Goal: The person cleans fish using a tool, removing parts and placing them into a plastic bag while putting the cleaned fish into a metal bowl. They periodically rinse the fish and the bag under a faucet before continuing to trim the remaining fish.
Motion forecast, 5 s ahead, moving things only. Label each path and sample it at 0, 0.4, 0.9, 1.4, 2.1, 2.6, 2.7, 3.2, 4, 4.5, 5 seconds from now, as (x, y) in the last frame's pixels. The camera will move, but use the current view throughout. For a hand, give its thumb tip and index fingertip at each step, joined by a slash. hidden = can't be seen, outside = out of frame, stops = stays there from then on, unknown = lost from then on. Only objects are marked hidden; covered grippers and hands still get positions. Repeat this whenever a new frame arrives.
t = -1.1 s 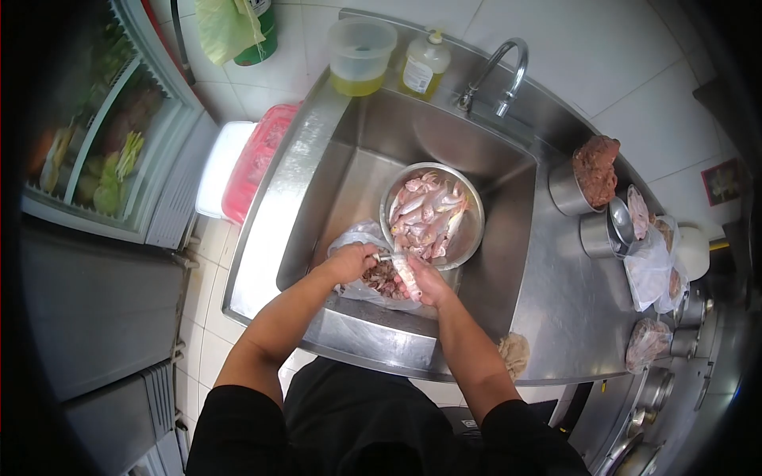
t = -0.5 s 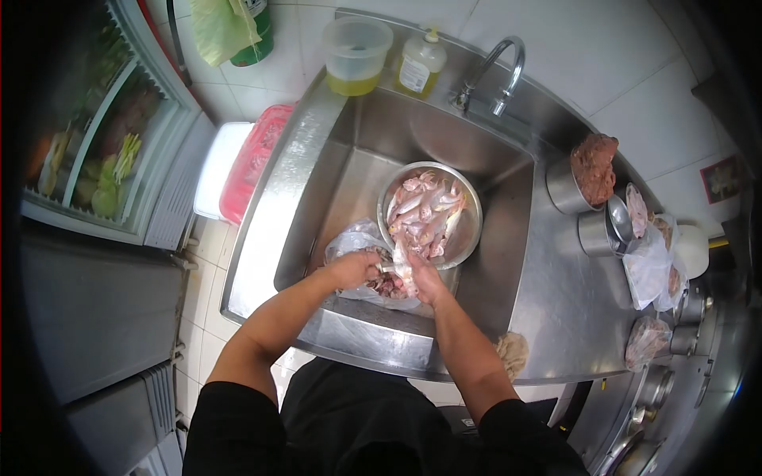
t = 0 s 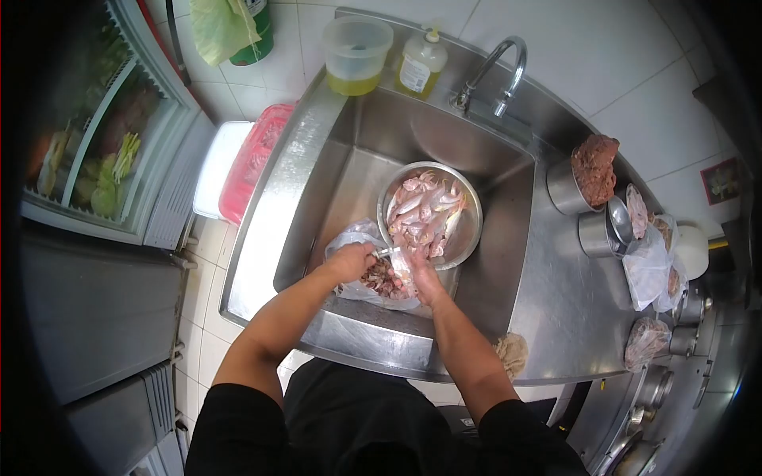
black-handled kitchen scissors: (381, 253) (390, 279) (389, 277) (390, 279) (386, 266) (384, 271) (383, 269) (384, 261) (377, 258) (375, 255) (383, 268)
left hand: (376, 267)/(375, 260) (382, 280)/(384, 271) (384, 279)/(388, 270) (385, 282)/(391, 272) (379, 273)/(379, 266) (381, 279)/(384, 268) (379, 274)/(381, 263) (377, 261)/(378, 251) (373, 263)/(371, 256) (374, 261)/(370, 253) (378, 277)/(383, 268)
right hand: (419, 246)/(396, 256) (430, 244)/(396, 251) (437, 243)/(397, 256) (443, 242)/(395, 256) (394, 280)/(390, 263) (401, 266)/(396, 256) (406, 260)/(399, 255) (403, 265)/(396, 263) (398, 264)/(393, 261) (402, 260)/(395, 263) (415, 251)/(404, 255)

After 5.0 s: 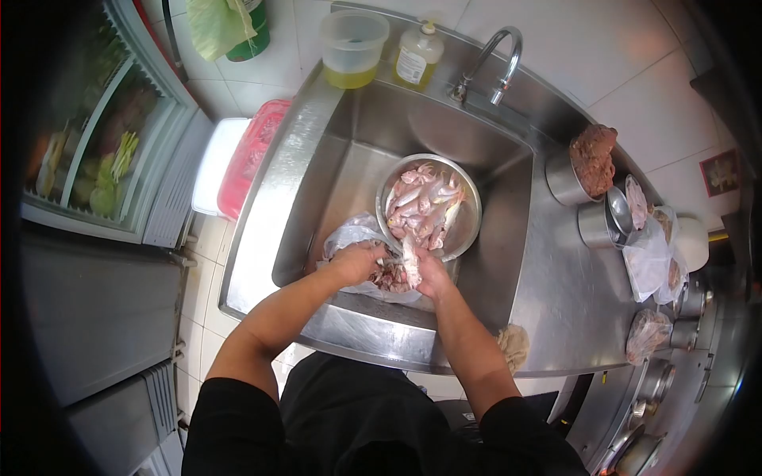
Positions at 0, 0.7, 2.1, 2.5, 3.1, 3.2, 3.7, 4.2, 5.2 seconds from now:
small pink fish: (411, 262) (430, 246) hidden hidden (412, 235) (421, 242) (419, 247) (399, 250) (398, 248)
black-handled kitchen scissors: (382, 259) (399, 258) hidden hidden hidden hidden (382, 250) (363, 244) (372, 239)
left hand: (378, 269)/(382, 260) (419, 264)/(412, 258) unknown
right hand: (414, 243)/(403, 247) (454, 220)/(433, 234) unknown

